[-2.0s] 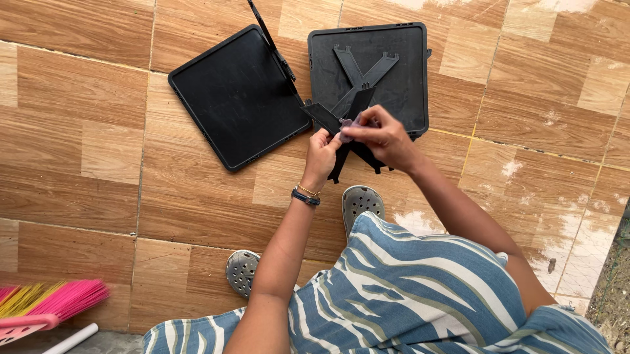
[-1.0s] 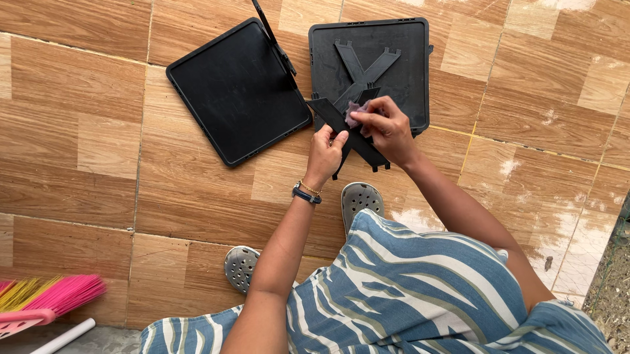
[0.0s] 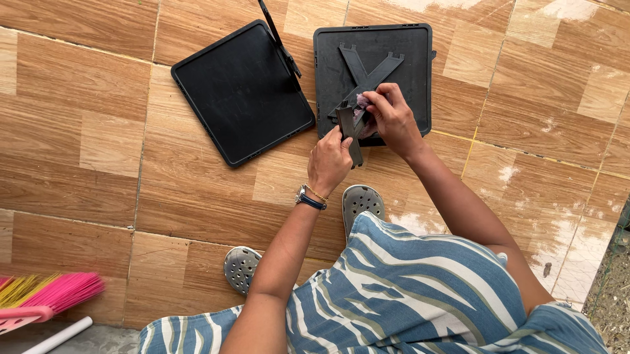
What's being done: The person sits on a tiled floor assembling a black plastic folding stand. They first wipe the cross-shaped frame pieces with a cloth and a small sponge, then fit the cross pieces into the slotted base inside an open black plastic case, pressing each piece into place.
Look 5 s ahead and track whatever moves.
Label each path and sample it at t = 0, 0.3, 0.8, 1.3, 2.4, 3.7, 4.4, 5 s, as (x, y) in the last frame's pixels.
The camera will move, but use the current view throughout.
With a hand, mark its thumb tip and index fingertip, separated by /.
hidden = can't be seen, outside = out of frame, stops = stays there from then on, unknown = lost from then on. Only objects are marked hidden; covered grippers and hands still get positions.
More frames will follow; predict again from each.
black plastic cross-shaped frame piece: (348, 130) (347, 130) (348, 134) (347, 133) (347, 135) (345, 136) (346, 134) (329, 127)
small purple cloth: (364, 112) (364, 108) (361, 111) (382, 101) (343, 120) (367, 97) (364, 116) (396, 93)
left hand: (349, 138)/(345, 136) (348, 137)/(347, 137) (345, 132)/(350, 133) (344, 131)/(347, 133) (345, 132)/(345, 132) (340, 133)/(345, 136) (295, 111)/(294, 94) (327, 136)/(325, 132)
right hand: (369, 103)/(365, 94) (372, 102)/(370, 93) (372, 115)/(365, 110) (396, 91)/(388, 87) (357, 134)/(341, 116) (376, 88)/(371, 77) (374, 126)/(374, 120) (402, 81)/(411, 70)

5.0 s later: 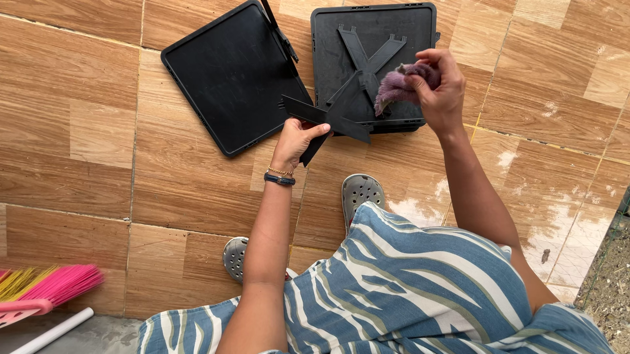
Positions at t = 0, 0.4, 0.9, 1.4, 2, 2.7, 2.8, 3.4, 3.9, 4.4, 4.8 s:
black plastic cross-shaped frame piece: (329, 119) (340, 121) (346, 124) (347, 123) (347, 124) (349, 122) (346, 124) (347, 124) (354, 125) stops
small purple cloth: (400, 85) (356, 105) (383, 91) (360, 105) (367, 101) (370, 89) (369, 96) (394, 88) (374, 79) (382, 87) (398, 95)
left hand: (327, 128)/(325, 124) (344, 126)/(347, 118) (347, 134)/(348, 129) (349, 131)/(348, 130) (348, 129)/(349, 124) (350, 129)/(351, 121) (351, 129)/(352, 120) (345, 130)/(346, 125) (354, 132)/(356, 127) (352, 134)/(353, 130) (351, 134)/(350, 131)
right hand: (407, 73)/(417, 61) (353, 127)/(339, 114) (390, 76)/(382, 68) (369, 109)/(359, 98) (365, 119)/(360, 113) (360, 121)/(352, 109) (358, 131)/(343, 115) (409, 74)/(420, 56) (369, 102)/(369, 88) (375, 94)/(384, 82) (404, 74)/(405, 73)

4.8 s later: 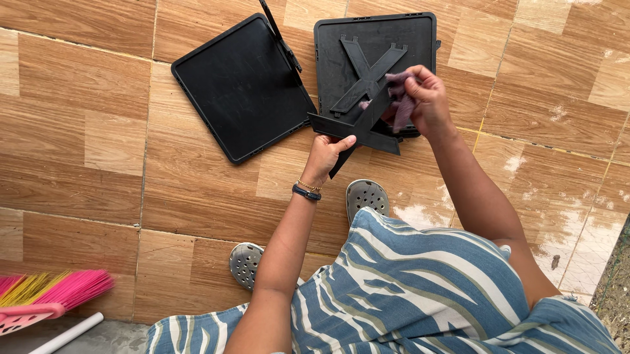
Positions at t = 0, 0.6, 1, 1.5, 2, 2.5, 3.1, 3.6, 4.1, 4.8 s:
black plastic cross-shaped frame piece: (357, 133) (354, 133) (345, 125) (354, 131) (350, 128) (346, 129) (349, 130) (345, 124) (356, 132) (353, 130)
small purple cloth: (399, 99) (378, 87) (374, 100) (381, 90) (373, 101) (390, 86) (365, 96) (372, 97) stops
left hand: (353, 138)/(353, 135) (353, 141)/(352, 138) (343, 132)/(345, 126) (350, 136)/(353, 132) (352, 136)/(353, 128) (345, 135)/(345, 132) (349, 137)/(348, 135) (343, 130)/(345, 128) (356, 139)/(356, 135) (354, 135)/(354, 129)
right hand: (404, 79)/(405, 78) (376, 101)/(369, 94) (375, 119)/(371, 116) (382, 95)/(386, 89) (361, 130)/(347, 121) (404, 78)/(400, 66) (367, 110)/(358, 100) (369, 115)/(362, 110) (374, 100)/(372, 98) (365, 116)/(354, 103)

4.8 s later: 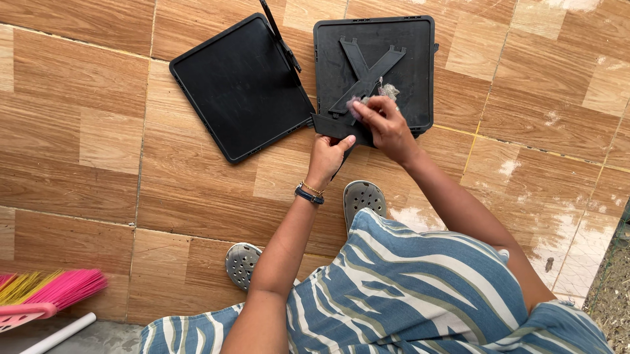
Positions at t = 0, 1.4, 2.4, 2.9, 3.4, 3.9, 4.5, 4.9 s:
black plastic cross-shaped frame piece: (351, 132) (348, 129) (349, 127) (348, 131) (346, 128) (343, 118) (358, 104) (324, 122)
small purple cloth: (370, 99) (382, 97) (377, 97) (385, 96) (363, 96) (388, 118) (389, 129) (380, 127)
left hand: (353, 137)/(353, 131) (348, 137)/(350, 132) (347, 135)/(349, 130) (344, 140)/(344, 134) (348, 138)/(349, 132) (337, 137)/(341, 119) (320, 129)/(335, 115) (330, 125)/(333, 112)
right hand: (364, 118)/(354, 105) (385, 103)/(372, 91) (375, 118)/(362, 108) (393, 90)/(383, 81) (365, 111)/(353, 99) (408, 87)/(386, 99) (404, 93)/(392, 96) (386, 114)/(386, 105)

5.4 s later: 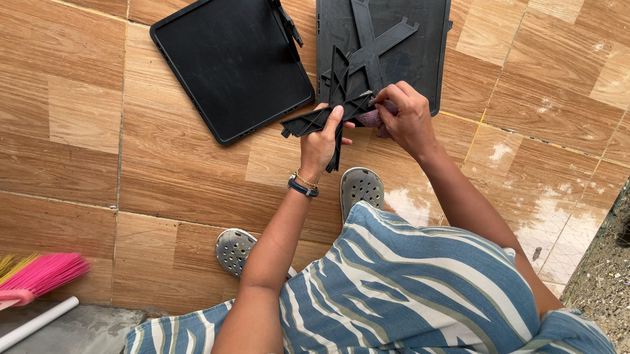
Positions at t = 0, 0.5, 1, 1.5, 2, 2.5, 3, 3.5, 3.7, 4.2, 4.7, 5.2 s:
black plastic cross-shaped frame piece: (336, 109) (334, 111) (336, 111) (337, 110) (332, 109) (333, 109) (332, 109) (329, 108) (322, 107) (340, 108) (344, 111) (345, 110)
small purple cloth: (376, 115) (375, 118) (373, 116) (371, 114) (371, 115) (369, 114) (368, 115) (372, 114) (390, 108) (373, 114) stops
left hand: (338, 107)/(346, 114) (337, 108)/(340, 121) (339, 109)/(341, 123) (339, 108)/(339, 122) (334, 106)/(337, 119) (335, 108)/(338, 121) (334, 106)/(339, 120) (327, 104)/(335, 115) (319, 102)/(329, 114) (337, 107)/(345, 119) (342, 109)/(351, 118) (342, 108)/(350, 118)
right hand: (376, 102)/(379, 98) (373, 111)/(372, 106) (371, 114)/(370, 112) (376, 105)/(376, 102) (380, 107)/(375, 103) (373, 110)/(367, 109) (371, 101)/(370, 99) (384, 101)/(380, 99) (403, 80)/(402, 79) (370, 100)/(369, 95) (383, 100)/(375, 103) (380, 99)/(375, 102)

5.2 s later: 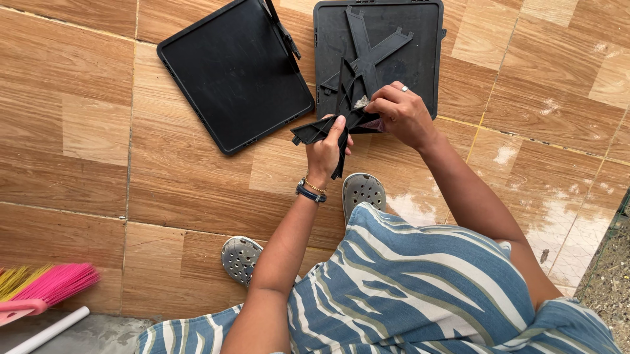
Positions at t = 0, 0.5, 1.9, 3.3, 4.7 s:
small purple cloth: (369, 116) (370, 116) (354, 123) (368, 121) (361, 119)
right hand: (376, 107)/(371, 110) (378, 108)/(372, 110) (358, 119)/(353, 118) (375, 116)/(367, 116) (361, 114)/(359, 110)

